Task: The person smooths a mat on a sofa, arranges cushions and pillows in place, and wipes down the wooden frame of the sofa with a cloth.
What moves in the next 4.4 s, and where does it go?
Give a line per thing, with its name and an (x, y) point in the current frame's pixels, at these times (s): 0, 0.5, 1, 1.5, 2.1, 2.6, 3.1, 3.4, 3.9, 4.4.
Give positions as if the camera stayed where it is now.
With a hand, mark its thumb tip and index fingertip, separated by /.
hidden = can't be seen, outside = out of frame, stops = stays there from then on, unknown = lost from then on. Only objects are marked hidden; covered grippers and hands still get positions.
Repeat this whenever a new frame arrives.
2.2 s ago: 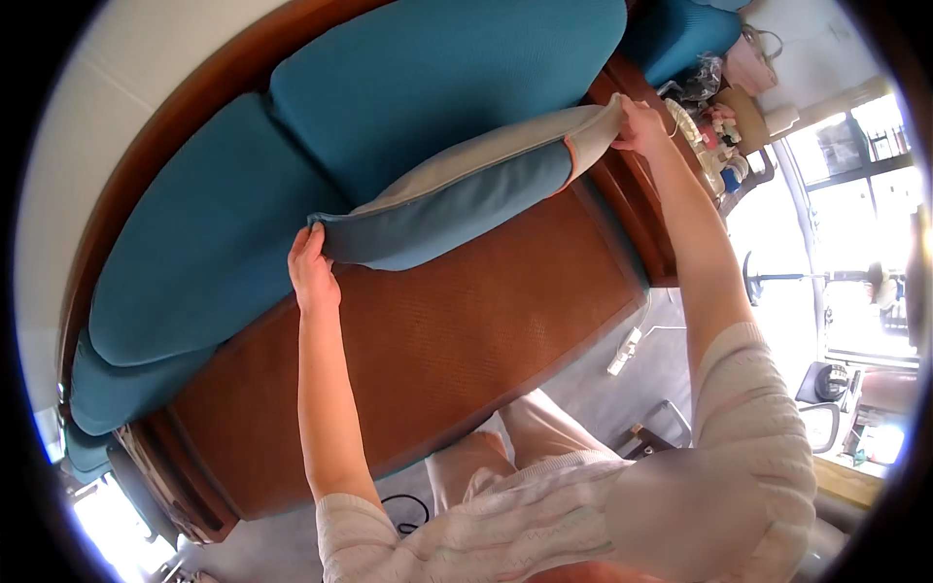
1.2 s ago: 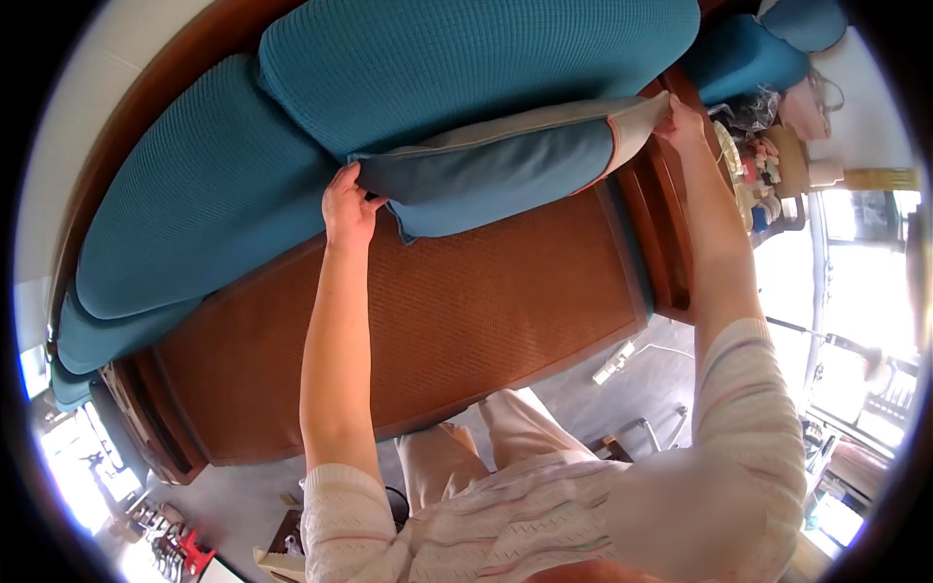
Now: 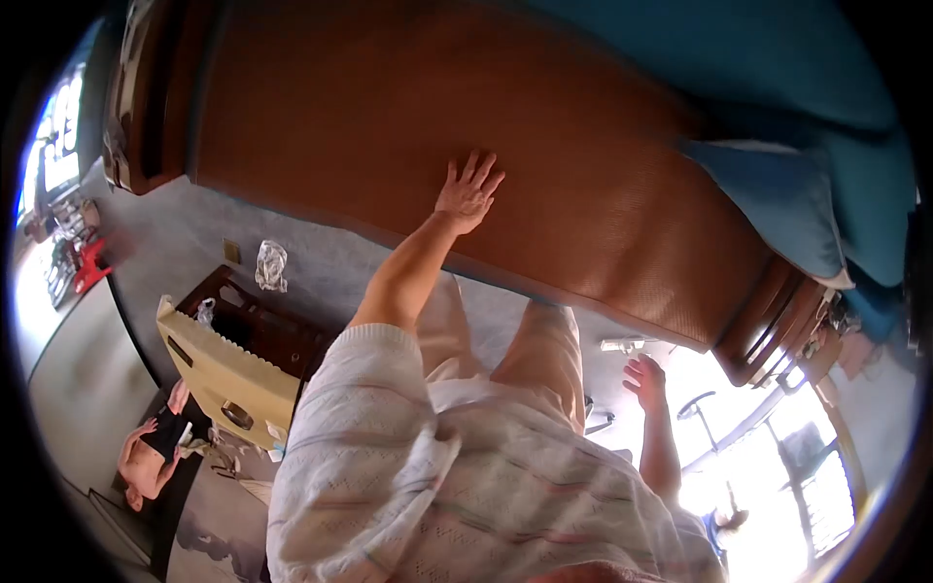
blue and beige pillow with orange stripe: hidden hidden (88, 95) (88, 95) (84, 105) hidden (368, 97) (416, 139) stops
left hand: (487, 197)/(495, 170) (268, 161)/(258, 143) (177, 110)/(179, 101) (98, 148)/(87, 147) (61, 160)/(60, 160) unknown
right hand: (640, 357)/(635, 355) (500, 279)/(503, 283) (454, 272)/(462, 271) (276, 216)/(288, 222) (269, 221)/(282, 223) (283, 188)/(293, 195) (583, 253)/(567, 239) (621, 158)/(651, 148) unknown

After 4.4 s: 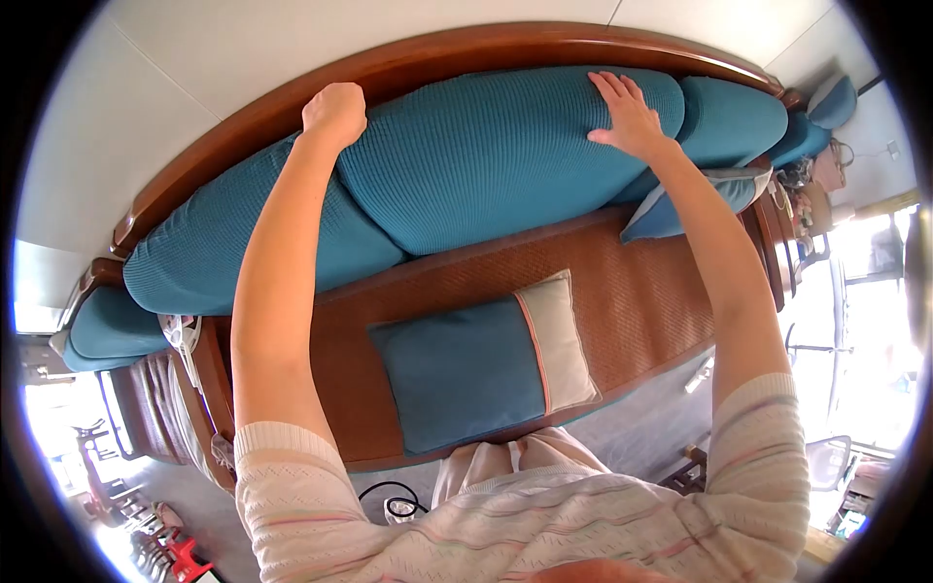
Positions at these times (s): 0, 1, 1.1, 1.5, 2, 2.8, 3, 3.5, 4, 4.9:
blue and beige pillow with orange stripe: (484, 364) (484, 364) (484, 364) (484, 364) (484, 364) (484, 364) (484, 364) (484, 364) (497, 386) (501, 370)
left hand: (347, 115)/(348, 118) (342, 120)/(338, 127) (342, 122)/(339, 128) (321, 123)/(326, 123) (433, 153)/(430, 93) (376, 162)/(355, 112) (371, 161)/(339, 115) (373, 334)/(358, 338) (386, 346)/(391, 347) (405, 366)/(391, 363)
right hand: (598, 135)/(594, 75) (596, 132)/(595, 73) (594, 132)/(594, 73) (596, 131)/(600, 76) (595, 133)/(601, 77) (593, 129)/(607, 76) (609, 110)/(617, 74) (580, 297)/(586, 300) (572, 302)/(580, 302) (575, 292)/(588, 287)

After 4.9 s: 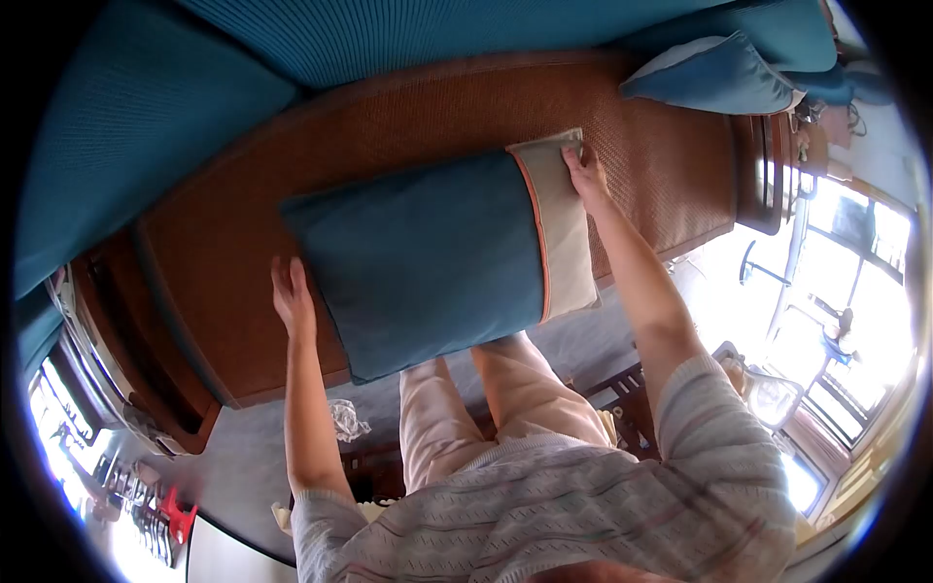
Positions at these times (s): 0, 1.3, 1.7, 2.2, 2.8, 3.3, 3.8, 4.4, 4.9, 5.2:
blue and beige pillow with orange stripe: (445, 255) (530, 60) (533, 64) (526, 66) (518, 65) stops
blue and beige pillow with orange stripe: (87, 393) (87, 393) (87, 393) (87, 393) (87, 393) (87, 393) (87, 393) (97, 431) (70, 455) hidden
left hand: (301, 265)/(283, 260) (248, 55)/(261, 56) (288, 35)/(299, 40) (293, 28)/(301, 34) (190, 315)/(187, 311) (171, 474)/(170, 471) (188, 472)/(176, 469) (160, 454)/(154, 452) unknown
right hand: (562, 148)/(576, 144) (733, 47)/(720, 41) (729, 54)/(721, 50) (725, 47)/(720, 44) (682, 248)/(679, 249) (391, 389)/(398, 371) (395, 410)/(402, 398) (333, 457)/(343, 441) (327, 453)/(333, 440) (364, 451)/(367, 434)

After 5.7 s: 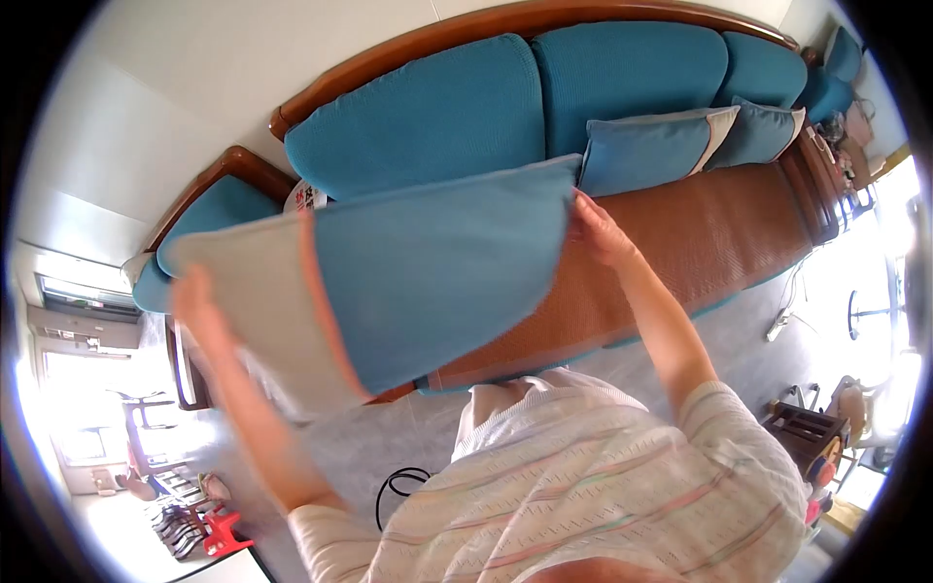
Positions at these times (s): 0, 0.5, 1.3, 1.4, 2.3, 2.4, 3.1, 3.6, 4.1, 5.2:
blue and beige pillow with orange stripe: (386, 284) (494, 275) (494, 250) stops
large teal back cushion: (420, 117) (420, 117) (426, 127) (427, 129) (426, 130) (426, 129) (431, 135) stops
left hand: (193, 271)/(197, 273) (377, 247)/(374, 245) (326, 138)/(319, 103) (324, 142)/(318, 106) (330, 138)/(321, 112) (324, 138)/(315, 118) (292, 138)/(290, 143) (282, 139)/(278, 147) stops
right hand: (579, 204)/(565, 197) (590, 194)/(599, 191) (514, 32)/(515, 37) (520, 30)/(522, 35) (505, 75)/(493, 36) (507, 73)/(499, 36) (516, 33)/(518, 35) (510, 24)/(513, 25) (519, 28)/(514, 31) (540, 34)/(534, 35)

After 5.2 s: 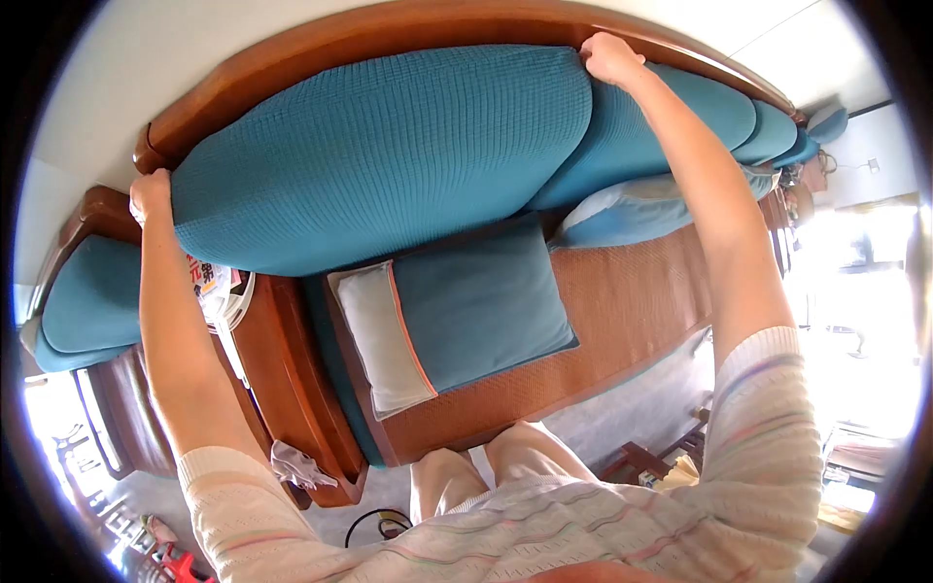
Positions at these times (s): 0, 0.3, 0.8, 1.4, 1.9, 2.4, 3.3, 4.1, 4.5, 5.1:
large teal back cushion: (386, 157) (377, 159) (339, 172) (359, 174) (356, 185) (349, 179) (357, 175) (359, 185) stops
left hand: (161, 172)/(154, 184) (161, 173)/(154, 186) (169, 145)/(171, 128) (255, 120)/(263, 114) (279, 116)/(282, 124) (279, 77)/(274, 77) (284, 118)/(291, 122) (288, 137)/(283, 137) (345, 182)/(334, 114) (341, 160)/(327, 143)
right hand: (598, 64)/(582, 58) (596, 55)/(591, 53) (496, 74)/(509, 42) (488, 75)/(501, 40) (409, 87)/(407, 86) (410, 37)/(412, 31) (387, 78)/(392, 76) (394, 105)/(400, 100) (403, 104)/(416, 100) (461, 149)/(452, 96)

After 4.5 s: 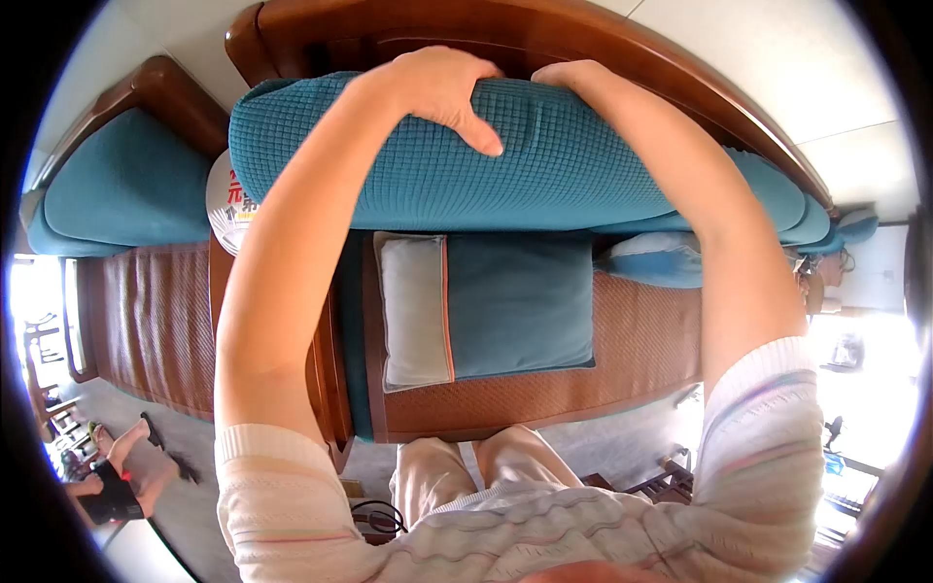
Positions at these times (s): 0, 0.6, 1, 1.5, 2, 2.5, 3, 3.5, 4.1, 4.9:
large teal back cushion: (466, 154) (484, 153) (486, 148) (479, 150) (458, 154) (450, 148) (464, 145) (459, 137) (471, 155) (516, 164)
left hand: (497, 142)/(493, 74) (495, 120)/(462, 98) (484, 103)/(450, 89) (485, 104)/(450, 90) (484, 101)/(449, 86) (306, 86)/(305, 86) (283, 83)/(283, 78) (380, 113)/(374, 40) (347, 96)/(306, 39) (443, 85)/(436, 35)
right hand: (533, 91)/(540, 92) (597, 155)/(588, 103) (593, 86)/(583, 84) (604, 83)/(595, 85) (553, 120)/(549, 64) (543, 150)/(548, 79) (543, 141)/(548, 72) (535, 113)/(543, 55) (572, 99)/(587, 56) (601, 128)/(621, 84)

